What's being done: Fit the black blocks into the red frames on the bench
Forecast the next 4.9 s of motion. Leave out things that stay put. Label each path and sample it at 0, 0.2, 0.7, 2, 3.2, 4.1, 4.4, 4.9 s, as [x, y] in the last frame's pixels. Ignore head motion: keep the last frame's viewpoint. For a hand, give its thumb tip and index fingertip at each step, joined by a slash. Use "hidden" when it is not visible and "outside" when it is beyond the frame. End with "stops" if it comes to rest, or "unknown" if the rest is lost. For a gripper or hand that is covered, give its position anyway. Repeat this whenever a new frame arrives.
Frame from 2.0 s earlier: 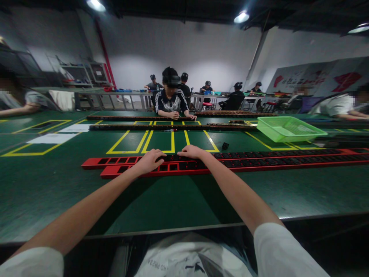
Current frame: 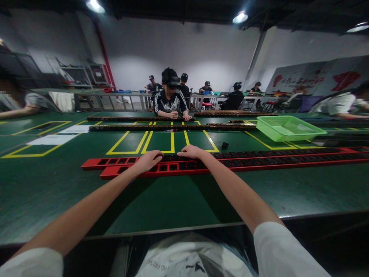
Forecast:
left hand: [162, 156]/[164, 156] [162, 156]/[164, 156] [162, 156]/[164, 156] [153, 157]/[162, 154] [161, 157]/[165, 155] [164, 156]/[166, 156] [160, 156]/[165, 154] [159, 156]/[165, 155]

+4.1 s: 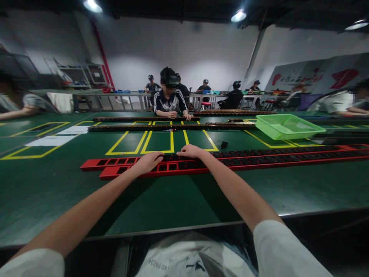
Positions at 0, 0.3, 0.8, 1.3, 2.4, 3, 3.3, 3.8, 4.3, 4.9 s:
long red frame with black blocks: [224, 155] [224, 154] [224, 155] [225, 154] [224, 154] [222, 154] [219, 154] [213, 154] [210, 153] [210, 153]
left hand: [163, 156]/[165, 156] [159, 156]/[165, 154] [158, 156]/[165, 155] [161, 156]/[165, 155] [166, 164]/[173, 158] [168, 161]/[171, 159] [167, 160]/[166, 160] [152, 156]/[152, 157] [145, 155]/[146, 156] [150, 157]/[155, 154]
right hand: [175, 154]/[183, 158] [175, 154]/[184, 158] [175, 154]/[183, 157] [175, 154]/[183, 158] [175, 154]/[183, 158] [178, 146]/[184, 151] [179, 144]/[184, 149] [202, 153]/[201, 149] [215, 158]/[213, 152] [215, 158]/[214, 150]

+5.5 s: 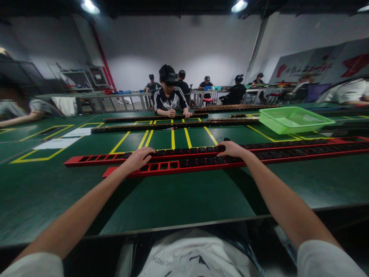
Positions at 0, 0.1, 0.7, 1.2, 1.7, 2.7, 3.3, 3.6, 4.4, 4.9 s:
left hand: [152, 156]/[156, 155] [152, 156]/[156, 155] [153, 156]/[157, 155] [153, 156]/[156, 155] [153, 155]/[156, 156] [163, 155]/[165, 154] [163, 155]/[165, 154] [163, 155]/[165, 155] [165, 157]/[170, 152] [162, 154]/[166, 153]
right hand: [217, 155]/[216, 148] [217, 156]/[216, 148] [218, 155]/[216, 148] [217, 155]/[216, 148] [218, 155]/[216, 148] [218, 155]/[216, 148] [217, 155]/[216, 148] [218, 155]/[216, 148] [216, 156]/[214, 149] [210, 156]/[209, 149]

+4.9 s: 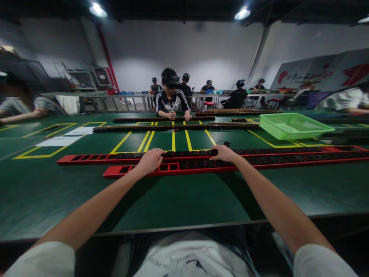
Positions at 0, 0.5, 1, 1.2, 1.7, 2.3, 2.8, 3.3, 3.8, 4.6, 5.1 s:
long red frame with black blocks: [206, 153] [205, 154] [205, 154] [205, 154] [204, 154] [205, 153] [197, 154] stops
right hand: [210, 159]/[209, 152] [210, 159]/[209, 151] [210, 159]/[208, 151] [210, 159]/[208, 151] [212, 158]/[209, 151] [230, 159]/[227, 152] [220, 159]/[219, 152] stops

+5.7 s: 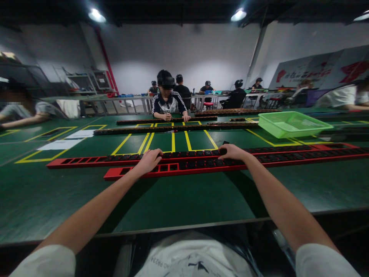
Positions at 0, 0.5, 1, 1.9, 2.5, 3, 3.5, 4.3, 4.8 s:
long red frame with black blocks: [197, 154] [198, 154] [196, 154] [196, 154] [190, 155] [189, 156] [189, 155] [189, 155] [181, 155]
right hand: [218, 158]/[217, 151] [218, 158]/[217, 152] [219, 158]/[217, 151] [218, 158]/[217, 152] [210, 159]/[208, 152] [209, 159]/[208, 152] [218, 157]/[215, 152] [223, 157]/[221, 152] [214, 158]/[213, 152]

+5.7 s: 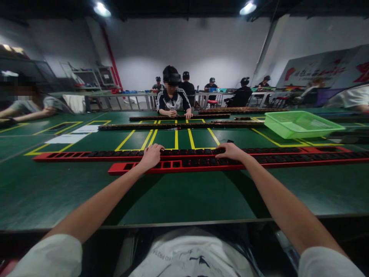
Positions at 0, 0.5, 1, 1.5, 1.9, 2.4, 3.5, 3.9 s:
left hand: [158, 152]/[164, 149] [157, 152]/[162, 153] [156, 153]/[161, 154] [158, 153]/[164, 153] [160, 154]/[165, 154] [161, 154]/[166, 154] [170, 154]/[174, 149] [169, 153]/[173, 148]

